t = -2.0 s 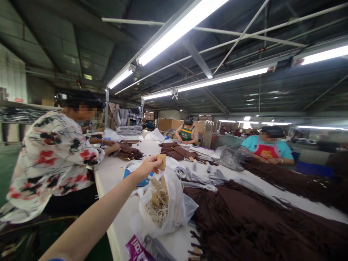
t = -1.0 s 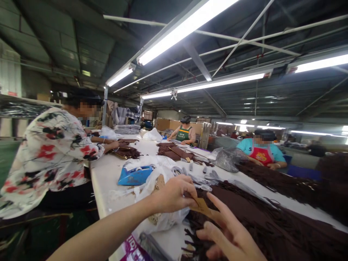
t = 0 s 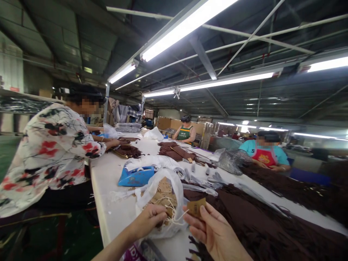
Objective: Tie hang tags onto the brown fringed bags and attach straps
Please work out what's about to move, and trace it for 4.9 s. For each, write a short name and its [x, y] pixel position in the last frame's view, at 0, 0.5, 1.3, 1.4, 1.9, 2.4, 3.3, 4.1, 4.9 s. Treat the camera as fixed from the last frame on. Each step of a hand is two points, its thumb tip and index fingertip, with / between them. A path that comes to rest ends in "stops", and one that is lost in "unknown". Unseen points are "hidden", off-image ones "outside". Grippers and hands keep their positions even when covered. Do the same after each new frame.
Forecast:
kraft hang tag with white string: [197, 208] [218, 202] [207, 213] [203, 215] [231, 214] [245, 223] [230, 221] [237, 222] [243, 220]
kraft hang tag with white string: hidden [162, 204] [154, 196] [145, 182] [148, 195] [158, 208] hidden hidden hidden
left hand: [169, 213]/[160, 224] [160, 200]/[159, 207] [154, 191]/[154, 197] [146, 185]/[148, 191] [147, 192]/[148, 196] [159, 215]/[169, 203] [172, 205]/[170, 214] [173, 234]/[183, 232] [174, 229]/[177, 236]
right hand: [196, 205]/[194, 202] [212, 204]/[214, 200] [208, 210]/[206, 210] [203, 210]/[200, 211] [229, 212]/[230, 209] [247, 223]/[246, 219] [229, 219]/[228, 218] [233, 220]/[233, 217] [239, 218]/[237, 218]

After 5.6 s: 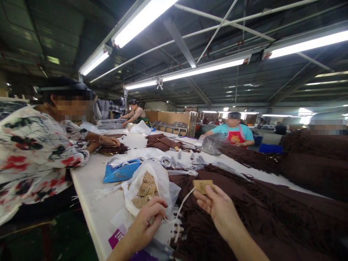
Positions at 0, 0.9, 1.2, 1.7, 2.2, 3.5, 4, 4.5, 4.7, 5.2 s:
kraft hang tag with white string: [203, 188] [175, 236] [177, 237] [180, 236] [179, 235] [180, 230] [187, 234] outside outside outside
left hand: [162, 214]/[164, 224] [161, 204]/[162, 212] [166, 217]/[170, 216] [182, 211]/[179, 220] [181, 209]/[179, 219] [179, 203]/[178, 212] [174, 203]/[175, 206] [144, 201]/[149, 195] [182, 238]/[191, 222] outside
right hand: [203, 190]/[205, 192] [171, 231]/[173, 238] [181, 215]/[184, 224] [185, 209]/[186, 220] [183, 211]/[182, 216] [186, 215]/[188, 229] [194, 216]/[195, 228] [251, 220]/[253, 240] [242, 231]/[244, 250] outside

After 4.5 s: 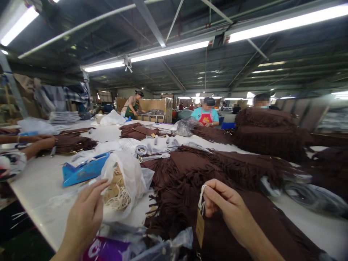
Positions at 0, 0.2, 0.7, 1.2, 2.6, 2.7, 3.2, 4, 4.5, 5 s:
kraft hang tag with white string: [200, 229] [197, 234] outside outside hidden hidden hidden hidden hidden hidden
left hand: [110, 196]/[117, 188] [148, 220]/[158, 203] outside [171, 246]/[174, 243] [170, 217]/[174, 222] [169, 215]/[177, 217] [177, 218]/[177, 218] [174, 218]/[177, 220] [174, 219]/[180, 212] [176, 209]/[174, 220]
right hand: [205, 186]/[207, 201] [197, 198]/[200, 212] [226, 220]/[226, 238] [268, 254]/[249, 258] [200, 240]/[198, 252] [201, 241]/[199, 251] [197, 232]/[189, 235] [193, 231]/[189, 240] [187, 213]/[184, 218] [182, 212]/[179, 218]

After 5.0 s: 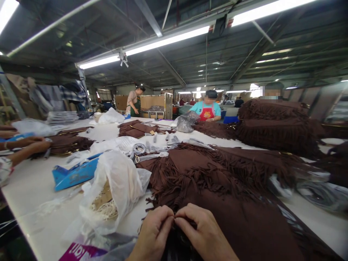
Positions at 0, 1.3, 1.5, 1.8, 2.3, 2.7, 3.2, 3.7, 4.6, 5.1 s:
kraft hang tag with white string: hidden hidden hidden hidden hidden hidden [188, 255] [193, 255] [166, 221] [163, 211]
left hand: [172, 217]/[171, 230] [167, 234]/[167, 238] [166, 238]/[166, 241] [163, 244]/[166, 238] [164, 242]/[169, 249] [165, 216]/[165, 225] [173, 229]/[172, 236] [169, 222]/[166, 226] [163, 217]/[170, 209] [156, 207]/[157, 204]
right hand: [179, 220]/[176, 227] [180, 230]/[179, 239] [179, 235]/[177, 240] [175, 245]/outside unknown

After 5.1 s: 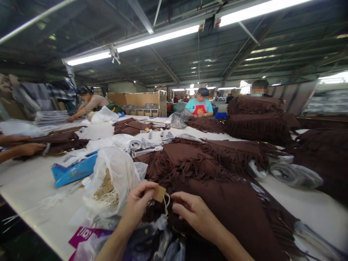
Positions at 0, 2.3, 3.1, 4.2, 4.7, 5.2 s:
kraft hang tag with white string: hidden hidden hidden [106, 187] [89, 194] [175, 231]
brown fringed bag: hidden [197, 199] [194, 199] [188, 188] stops
left hand: [153, 191]/[154, 189] [154, 137]/[157, 141] [161, 233]/[172, 228] [103, 191]/[107, 189] [92, 193]/[96, 193] [176, 252]/[178, 253]
right hand: [176, 211]/[171, 209] [285, 221]/[294, 237] [164, 247]/[174, 249] unknown

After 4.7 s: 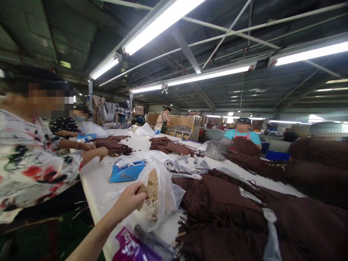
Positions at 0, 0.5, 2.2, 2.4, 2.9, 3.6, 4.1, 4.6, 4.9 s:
kraft hang tag with white string: [142, 196] outside outside outside outside outside outside outside outside
brown fringed bag: [242, 239] [242, 239] outside outside outside outside outside outside outside
left hand: [146, 197]/[147, 198] outside outside outside outside outside outside outside outside

